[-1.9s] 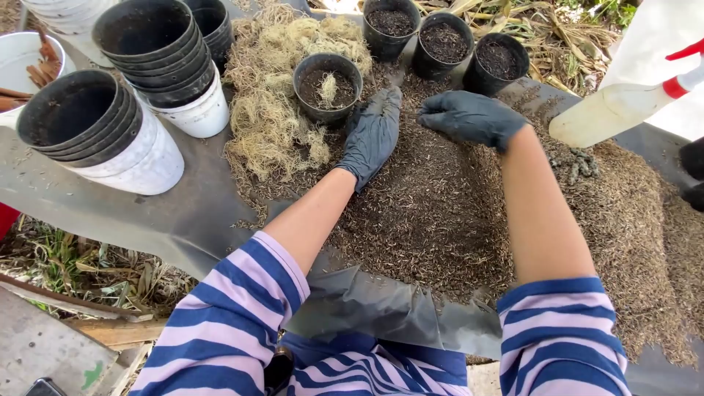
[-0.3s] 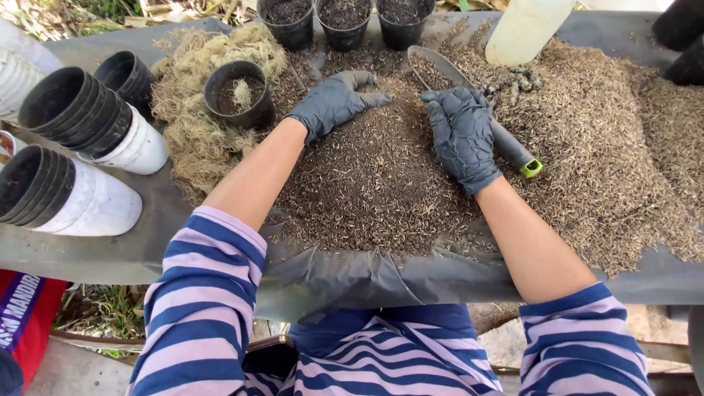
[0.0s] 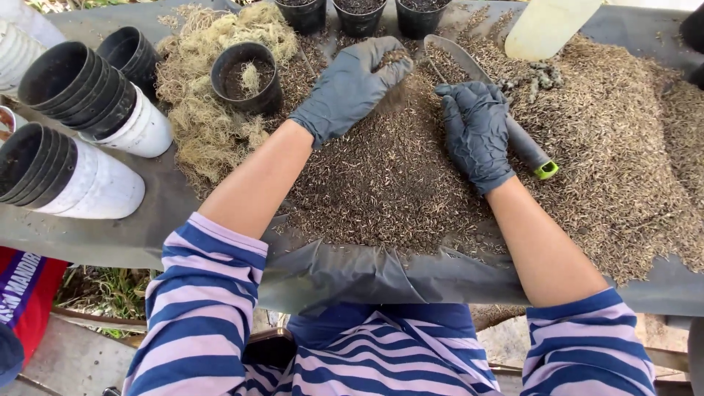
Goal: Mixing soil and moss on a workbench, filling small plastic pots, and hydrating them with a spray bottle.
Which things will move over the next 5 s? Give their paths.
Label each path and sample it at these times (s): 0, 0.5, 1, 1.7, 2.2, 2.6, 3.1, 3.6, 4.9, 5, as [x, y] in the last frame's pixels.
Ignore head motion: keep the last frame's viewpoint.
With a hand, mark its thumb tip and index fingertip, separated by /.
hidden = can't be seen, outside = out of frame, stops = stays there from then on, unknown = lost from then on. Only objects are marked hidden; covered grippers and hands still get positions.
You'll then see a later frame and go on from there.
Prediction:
left hand: [405, 66]/[405, 43] [350, 112]/[332, 83] [350, 77]/[348, 49] [342, 111]/[336, 72] [374, 180]/[335, 117] [372, 130]/[364, 84] [358, 203]/[327, 140] [339, 114]/[341, 90] [347, 128]/[338, 110] [348, 115]/[351, 108]

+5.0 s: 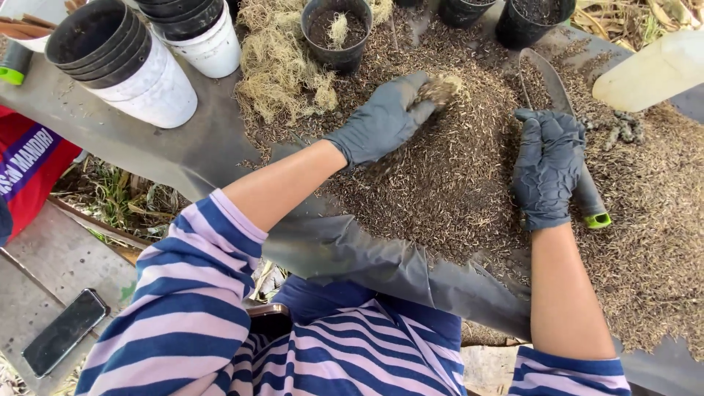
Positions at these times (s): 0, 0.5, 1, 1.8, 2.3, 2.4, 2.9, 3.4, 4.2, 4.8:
heap of dark soil and husk mix: [440, 163] [434, 158] [444, 159] [436, 161] [453, 150] [454, 152] [444, 153] [433, 154] [440, 149] [437, 162]
left hand: [433, 103]/[437, 97] [350, 110]/[360, 90] [434, 146]/[424, 100] [442, 77]/[432, 65] [427, 189]/[412, 88] [398, 235]/[409, 129] [454, 186]/[492, 206] [458, 158]/[472, 148] [410, 193]/[356, 121] [446, 95]/[484, 64]
right hand: [535, 121]/[523, 113] [531, 121]/[519, 114] [518, 117]/[522, 115] [530, 120]/[517, 113] [536, 121]/[523, 111] [537, 122]/[527, 108] [543, 121]/[535, 107] [528, 118]/[539, 111] [531, 119]/[523, 112] [535, 118]/[529, 107]

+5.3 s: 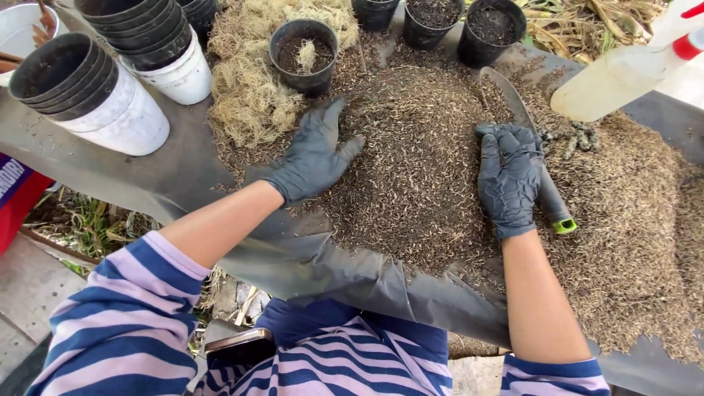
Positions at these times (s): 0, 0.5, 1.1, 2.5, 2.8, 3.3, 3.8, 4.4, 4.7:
left hand: [370, 140]/[352, 100] [429, 103]/[441, 86] [421, 165]/[445, 143] [380, 126]/[365, 93] [415, 111]/[420, 74] [393, 76]/[361, 44] [420, 89]/[416, 79] [381, 130]/[354, 85] [424, 129]/[435, 102]

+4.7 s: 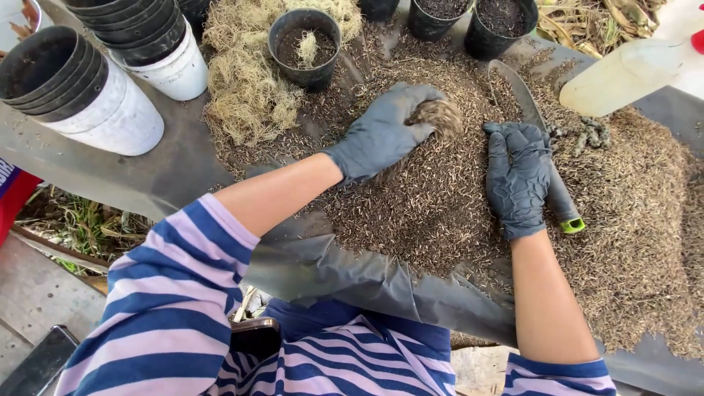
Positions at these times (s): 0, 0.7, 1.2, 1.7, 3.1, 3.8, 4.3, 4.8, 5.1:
heap of dark soil and husk mix: [412, 171] [417, 166] [416, 160] [409, 173] [421, 162] [422, 159] [417, 162] [407, 163] [412, 170]
left hand: [430, 127]/[441, 98] [416, 226]/[448, 190] [397, 191]/[413, 180] [433, 108]/[445, 98] [459, 207]/[491, 165] [479, 187]/[477, 185] [451, 220]/[481, 205] [457, 199]/[464, 206] [484, 106]/[472, 116]
right hand: [492, 133]/[489, 127] [501, 131]/[505, 128] [510, 128]/[505, 124] [506, 133]/[498, 123] [549, 124]/[583, 114] [534, 128]/[581, 111] [544, 123]/[565, 117] [533, 127]/[555, 116] [536, 125]/[552, 117]

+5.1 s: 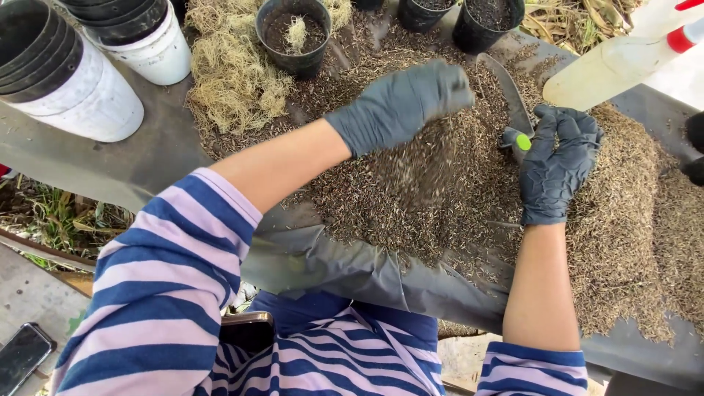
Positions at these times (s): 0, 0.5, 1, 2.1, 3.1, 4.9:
garden trowel with grey and green handle: [523, 142] [523, 142] [523, 142] [523, 141] [532, 111] [522, 100]
left hand: [473, 96]/[461, 107] [426, 114]/[449, 86] [352, 157]/[318, 101] [374, 56]/[375, 35] [384, 48]/[366, 40] [379, 58]/[387, 38]
right hand: [520, 118]/[536, 110] [515, 121]/[533, 113] [527, 114]/[520, 119] [510, 133]/[535, 138] [521, 121]/[549, 122] [522, 101]/[538, 107]

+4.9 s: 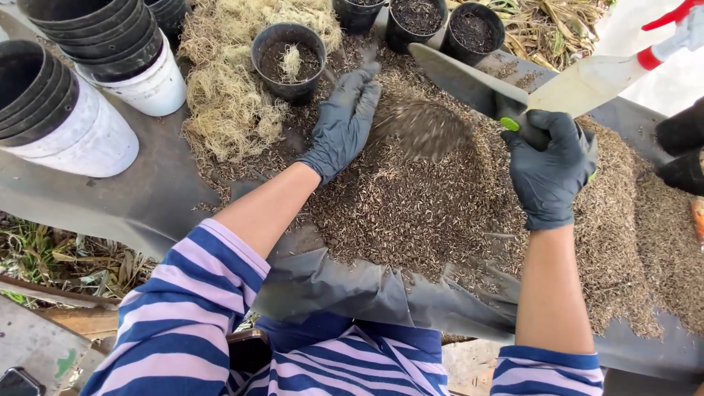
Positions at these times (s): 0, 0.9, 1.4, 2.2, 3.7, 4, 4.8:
garden trowel with grey and green handle: [513, 120] [508, 141] [511, 141] [511, 139] [515, 123] [518, 131] [509, 164]
small black pot with soil and a moss tuft: [289, 63] [289, 63] [289, 63] [289, 63] [334, 67] [331, 69] [335, 79]
left hand: [376, 85]/[381, 65] [433, 109]/[422, 125] [434, 179]/[457, 122] [386, 150]/[391, 116] [354, 97]/[318, 80] [349, 96]/[293, 34] [357, 111]/[317, 42]
right hand: [512, 120]/[528, 126] [518, 139]/[520, 150] [510, 136]/[519, 150] [506, 137]/[524, 130] [521, 138]/[528, 125] [528, 146]/[534, 137] [504, 168]/[510, 177]

